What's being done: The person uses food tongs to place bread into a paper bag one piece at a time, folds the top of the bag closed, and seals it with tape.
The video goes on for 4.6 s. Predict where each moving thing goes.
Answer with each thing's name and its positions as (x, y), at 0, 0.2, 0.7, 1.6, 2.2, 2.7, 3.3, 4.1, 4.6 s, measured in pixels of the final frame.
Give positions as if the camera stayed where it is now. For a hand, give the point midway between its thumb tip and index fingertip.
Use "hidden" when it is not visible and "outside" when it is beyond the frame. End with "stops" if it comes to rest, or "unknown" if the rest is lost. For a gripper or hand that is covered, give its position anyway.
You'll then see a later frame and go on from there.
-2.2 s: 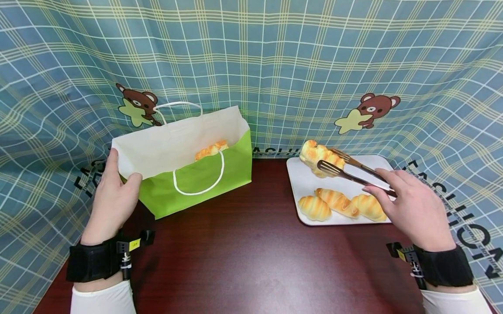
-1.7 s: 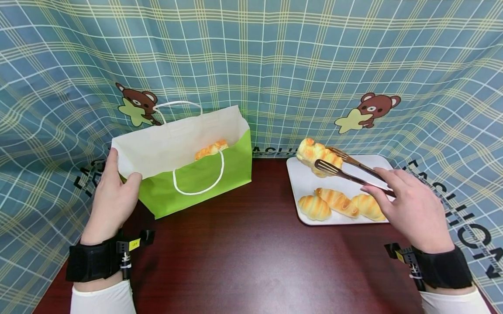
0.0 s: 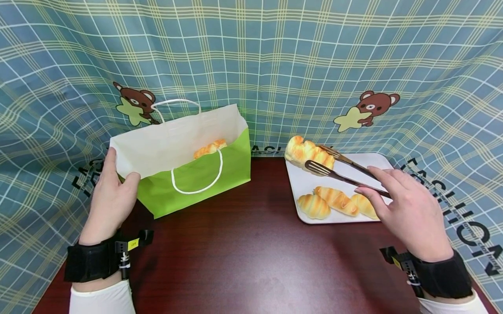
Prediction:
metal food tongs: (347, 171) (346, 170) (346, 170) (347, 167) (344, 164) (341, 160) (333, 152) (318, 136) (302, 120)
long braided bread: (310, 154) (309, 154) (308, 153) (308, 149) (304, 146) (300, 140) (291, 133) (276, 120) (258, 107)
right hand: (367, 181) (366, 181) (366, 181) (367, 179) (364, 177) (361, 173) (351, 165) (338, 146) (322, 128)

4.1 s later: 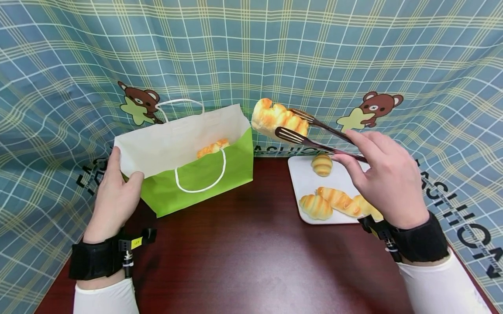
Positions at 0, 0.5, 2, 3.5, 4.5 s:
metal food tongs: (322, 136) (306, 120) (202, 129) (187, 163) (186, 164)
long braided bread: (280, 120) (263, 107) (175, 136) (173, 173) hidden
right hand: (342, 147) (326, 128) (221, 130) (199, 162) (202, 164)

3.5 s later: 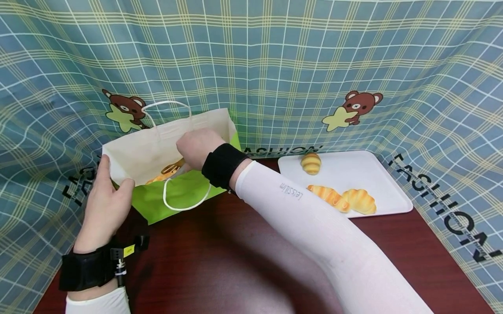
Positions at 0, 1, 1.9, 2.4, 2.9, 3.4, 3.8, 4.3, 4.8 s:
metal food tongs: (174, 167) (174, 168) (188, 139) (226, 118) (284, 128) (313, 156) (323, 166) (328, 171) (327, 171)
right hand: (186, 166) (190, 168) (204, 144) (243, 122) (295, 132) (326, 161) (337, 172) (340, 176) (340, 178)

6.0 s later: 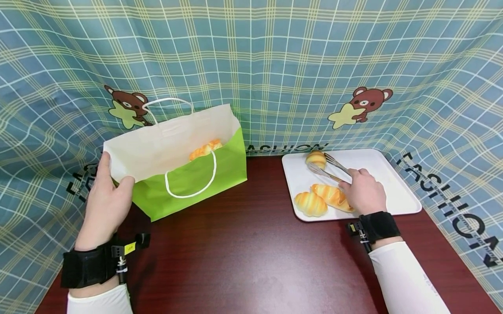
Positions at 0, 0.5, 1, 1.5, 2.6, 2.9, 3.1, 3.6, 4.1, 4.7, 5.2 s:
metal food tongs: (332, 170) (332, 169) (331, 169) (331, 169) (328, 166) (328, 165) (327, 165) (325, 164) (324, 164) (322, 161) (321, 160)
small round striped bread roll: (316, 161) (315, 161) (315, 161) (314, 160) (310, 157) (309, 157) (308, 156) (306, 155) (304, 154) (302, 151) (301, 148)

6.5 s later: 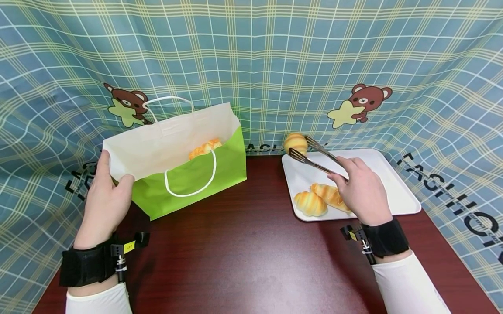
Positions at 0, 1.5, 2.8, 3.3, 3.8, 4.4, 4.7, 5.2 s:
metal food tongs: (317, 157) (314, 155) (313, 154) (311, 153) (310, 153) stops
small round striped bread roll: (296, 145) (289, 140) (285, 137) (282, 137) (281, 136) (277, 136) (276, 135) (274, 134)

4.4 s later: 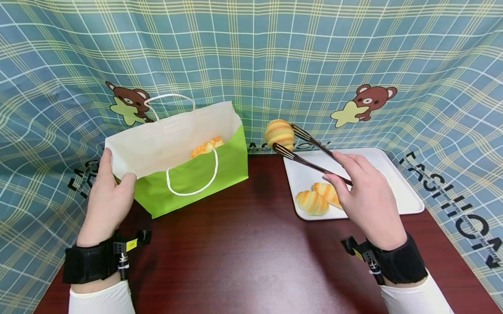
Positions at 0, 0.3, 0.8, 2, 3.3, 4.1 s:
small round striped bread roll: (279, 135) (278, 135) (276, 133) (272, 131) (270, 132) (268, 133)

